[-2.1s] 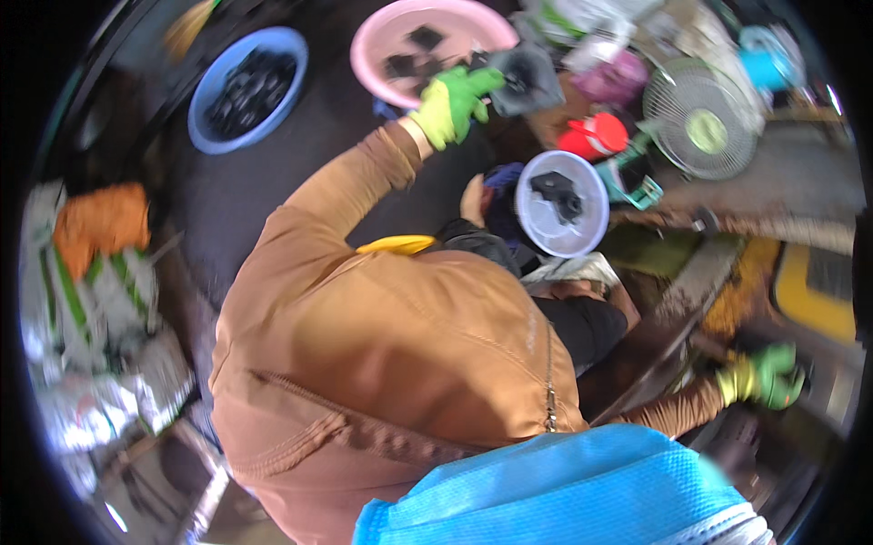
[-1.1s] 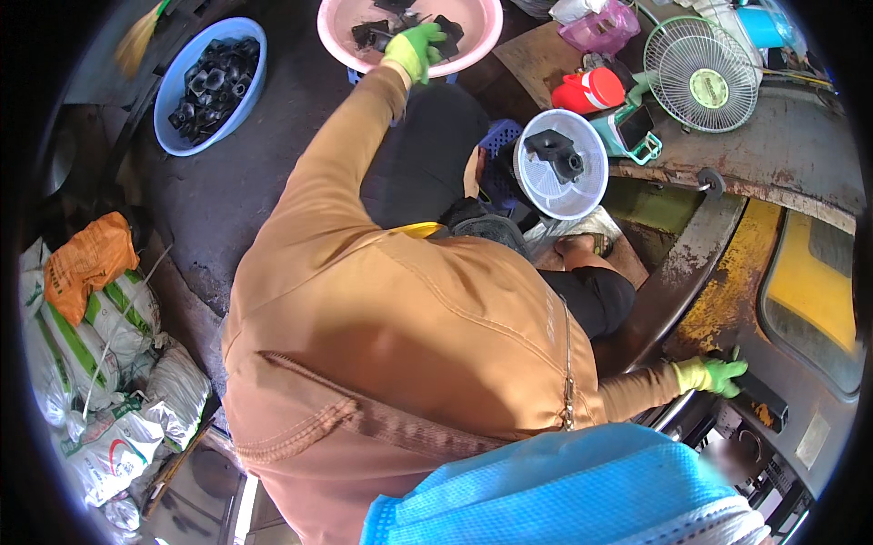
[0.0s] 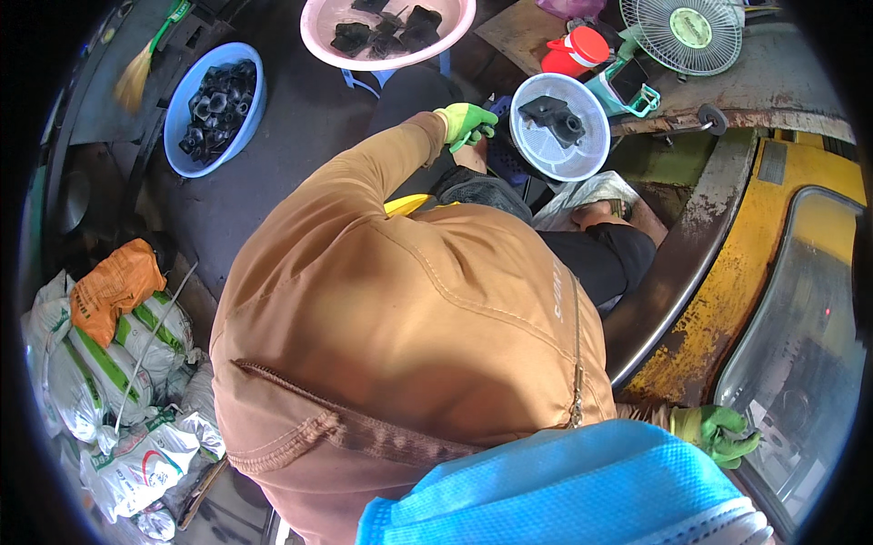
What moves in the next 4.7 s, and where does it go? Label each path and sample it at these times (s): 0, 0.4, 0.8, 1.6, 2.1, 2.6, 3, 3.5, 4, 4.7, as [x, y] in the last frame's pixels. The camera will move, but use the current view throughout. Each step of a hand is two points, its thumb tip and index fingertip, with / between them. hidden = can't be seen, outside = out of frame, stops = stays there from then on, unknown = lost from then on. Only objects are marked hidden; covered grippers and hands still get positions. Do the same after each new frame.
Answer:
black plastic horn with square flange: [567, 127] [567, 127] [567, 127] [567, 127] [567, 127] [567, 127] [567, 127] [567, 127] [567, 127] [600, 130]
yellow sliding machine door with window: [780, 334] [797, 389] stops
small green-handled cutters: [467, 136] [461, 137] [460, 136] [458, 137] [465, 128] [466, 128] [467, 126] [481, 116] hidden hidden
left hand: [496, 120]/[494, 130] [492, 119]/[491, 128] [490, 117]/[488, 127] [486, 120]/[482, 131] [484, 122]/[484, 128] [486, 119]/[484, 128] [486, 121]/[483, 128] [499, 103]/[505, 109] [638, 110]/[651, 108] [592, 141]/[596, 119]
right hand: [752, 390]/[758, 397] [749, 403]/[756, 410] [747, 415]/[754, 423] [741, 429]/[752, 433] [741, 422]/[751, 432] [741, 422]/[752, 431] [740, 423]/[751, 432] [743, 424]/[755, 436] [646, 128]/[651, 117] [672, 149]/[671, 146]

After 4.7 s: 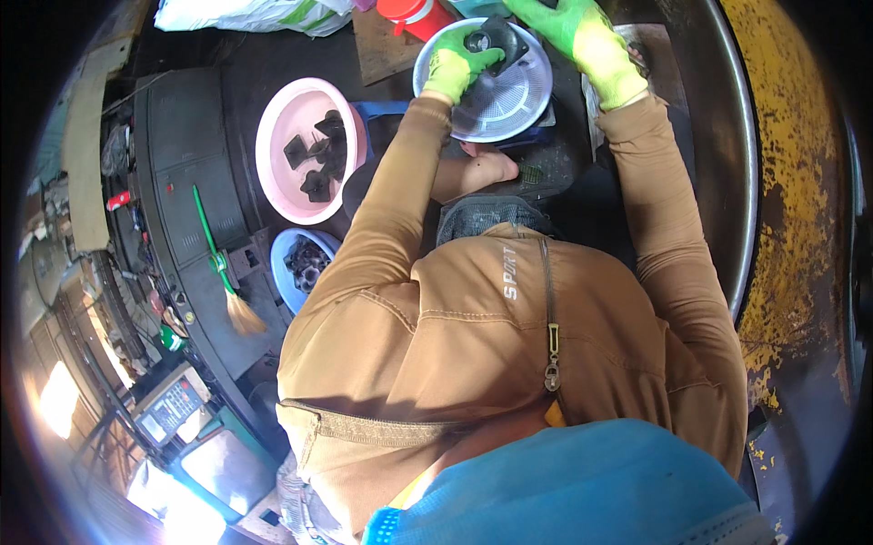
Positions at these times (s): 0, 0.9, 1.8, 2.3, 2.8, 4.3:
black plastic horn with square flange: [496, 45] [423, 95] [458, 116] [460, 114] [450, 118] [463, 108]
left hand: [505, 61]/[486, 38] [471, 97]/[407, 63] [490, 137]/[475, 85] [496, 127]/[471, 78] [463, 162]/[471, 94] [502, 130]/[487, 75]
right hand: [511, 1]/outside [457, 104]/[444, 66] [482, 130]/[456, 81] [476, 136]/[455, 82] [469, 135]/[447, 78] [480, 133]/[458, 77]

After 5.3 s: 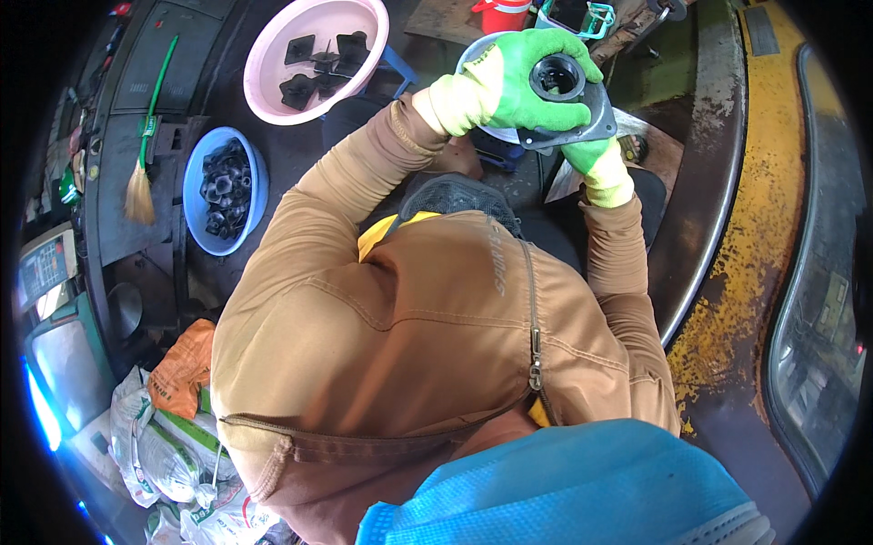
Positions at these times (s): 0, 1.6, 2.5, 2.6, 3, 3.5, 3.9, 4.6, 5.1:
black plastic horn with square flange: [562, 90] [553, 130] [405, 37] [347, 67] [207, 201] hidden hidden hidden hidden
black plastic horn with square flange: hidden hidden [492, 77] [492, 77] [492, 77] [492, 77] [532, 60] [509, 57] [532, 88]
black-handled trimming knife: hidden hidden [574, 79] [579, 93] [567, 104] [617, 84] [630, 74] [523, 113] hidden
left hand: [576, 119]/[592, 80] [554, 161]/[585, 127] [403, 44]/[418, 19] [318, 69]/[336, 50] [219, 207]/[225, 197] [443, 65]/[452, 51] [512, 58]/[518, 60] [534, 80]/[525, 32] [552, 116]/[550, 64]
right hand: [534, 117]/[544, 69] [520, 157]/[520, 104] [594, 62]/[564, 61] [591, 64]/[567, 64] [575, 75]/[556, 75] [639, 73]/[618, 65] [609, 69]/[613, 66] [523, 78]/[522, 61] [502, 106]/[524, 58]

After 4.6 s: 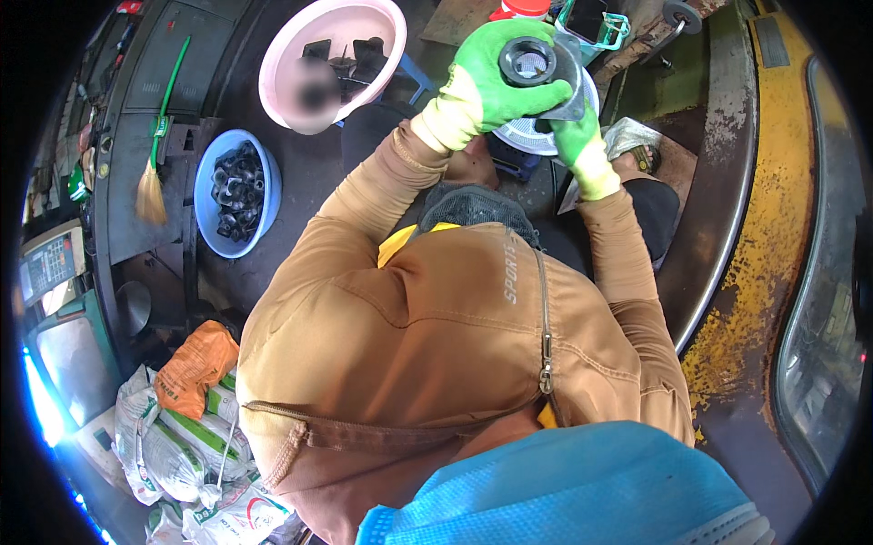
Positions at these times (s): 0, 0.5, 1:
black plastic horn with square flange: [535, 71] [558, 103] [543, 152]
left hand: [560, 95]/[551, 47] [577, 132]/[576, 80] [531, 177]/[576, 146]
right hand: [546, 91]/[545, 74] [527, 119]/[549, 72] [531, 163]/[519, 116]

